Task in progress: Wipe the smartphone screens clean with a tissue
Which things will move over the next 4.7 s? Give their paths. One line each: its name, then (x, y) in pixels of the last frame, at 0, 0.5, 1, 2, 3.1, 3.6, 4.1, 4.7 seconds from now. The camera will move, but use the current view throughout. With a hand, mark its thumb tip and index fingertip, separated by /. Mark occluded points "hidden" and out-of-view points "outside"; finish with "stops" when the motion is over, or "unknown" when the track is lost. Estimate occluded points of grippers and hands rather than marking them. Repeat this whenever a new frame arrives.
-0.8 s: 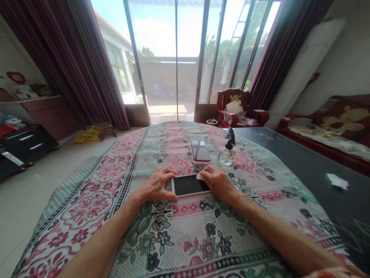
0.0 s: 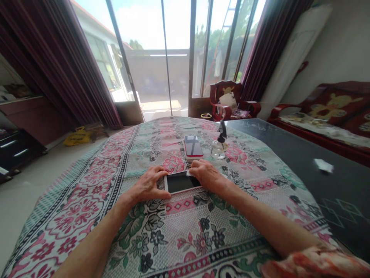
small white tissue: (189, 173) (213, 168) (188, 173) (185, 174) (169, 177) (170, 181) (170, 189) (195, 183)
right hand: (193, 173)/(194, 178) (211, 167)/(214, 174) (191, 173)/(190, 175) (190, 174)/(189, 177) (172, 180)/(171, 180) (174, 183)/(172, 185) (172, 193)/(169, 196) (199, 185)/(196, 189)

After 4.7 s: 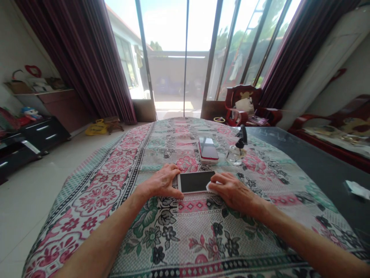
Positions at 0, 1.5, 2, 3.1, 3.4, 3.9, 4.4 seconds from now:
small white tissue: (209, 186) (213, 178) (206, 183) (196, 190) (190, 178) (183, 176) (187, 182)
right hand: (214, 188)/(210, 192) (218, 182)/(214, 183) (211, 186)/(207, 187) (200, 190)/(197, 193) (193, 180)/(191, 183) (186, 178)/(183, 179) (190, 185)/(189, 188)

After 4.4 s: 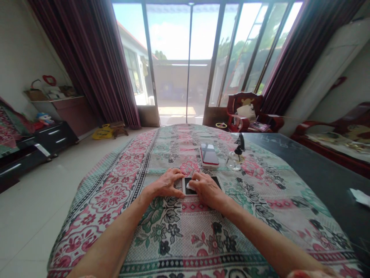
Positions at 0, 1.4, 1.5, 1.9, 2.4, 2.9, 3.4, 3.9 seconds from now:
small white tissue: (190, 185) (185, 180) (185, 181) (188, 187) (189, 191) (186, 190) (218, 186) (194, 188)
right hand: (193, 188)/(192, 191) (188, 182)/(185, 183) (188, 184)/(185, 185) (189, 190)/(188, 192) (191, 194)/(189, 196) (187, 194)/(186, 195) (220, 184)/(217, 189) (197, 189)/(195, 192)

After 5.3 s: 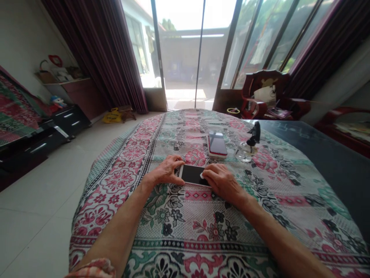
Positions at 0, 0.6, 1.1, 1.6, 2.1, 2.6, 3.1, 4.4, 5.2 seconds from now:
small white tissue: (203, 175) (195, 181) (190, 176) (186, 172) (181, 168) (182, 168) hidden hidden hidden
right hand: (205, 176)/(203, 177) (196, 181)/(195, 185) (192, 181)/(190, 186) (188, 180)/(187, 185) (183, 171)/(181, 175) (183, 169)/(181, 172) (183, 172)/(181, 175) (185, 170)/(184, 173) (185, 170)/(183, 172)

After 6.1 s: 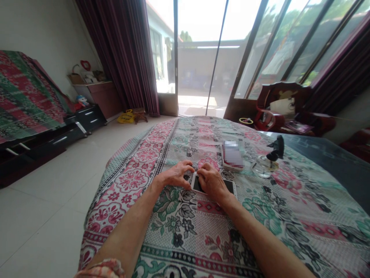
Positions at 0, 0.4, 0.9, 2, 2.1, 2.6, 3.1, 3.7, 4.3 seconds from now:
small white tissue: (198, 174) hidden hidden (203, 174) (209, 176) (199, 174) (225, 180) (238, 181) (238, 187)
left hand: (189, 190)/(195, 174) (189, 189)/(196, 174) (189, 190)/(196, 174) (189, 190)/(195, 174) (189, 190)/(195, 174) (189, 189)/(195, 174) (192, 191)/(199, 173) (204, 198)/(210, 174) (205, 199)/(209, 176)
right hand: (200, 175)/(196, 177) (198, 177)/(194, 180) (198, 182)/(195, 186) (206, 175)/(203, 176) (211, 176)/(208, 178) (202, 174)/(201, 176) (228, 181)/(225, 183) (243, 181)/(237, 182) (240, 186)/(235, 188)

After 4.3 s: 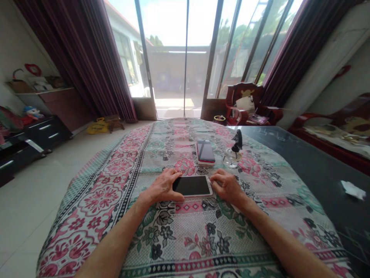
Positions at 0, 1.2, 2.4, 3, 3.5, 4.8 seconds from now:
small white tissue: (211, 181) (210, 187) (205, 182) (188, 180) (186, 180) (202, 174)
right hand: (213, 179)/(209, 182) (214, 186)/(210, 189) (208, 182)/(206, 186) (190, 180)/(191, 184) (188, 179)/(189, 182) (201, 174)/(201, 177)

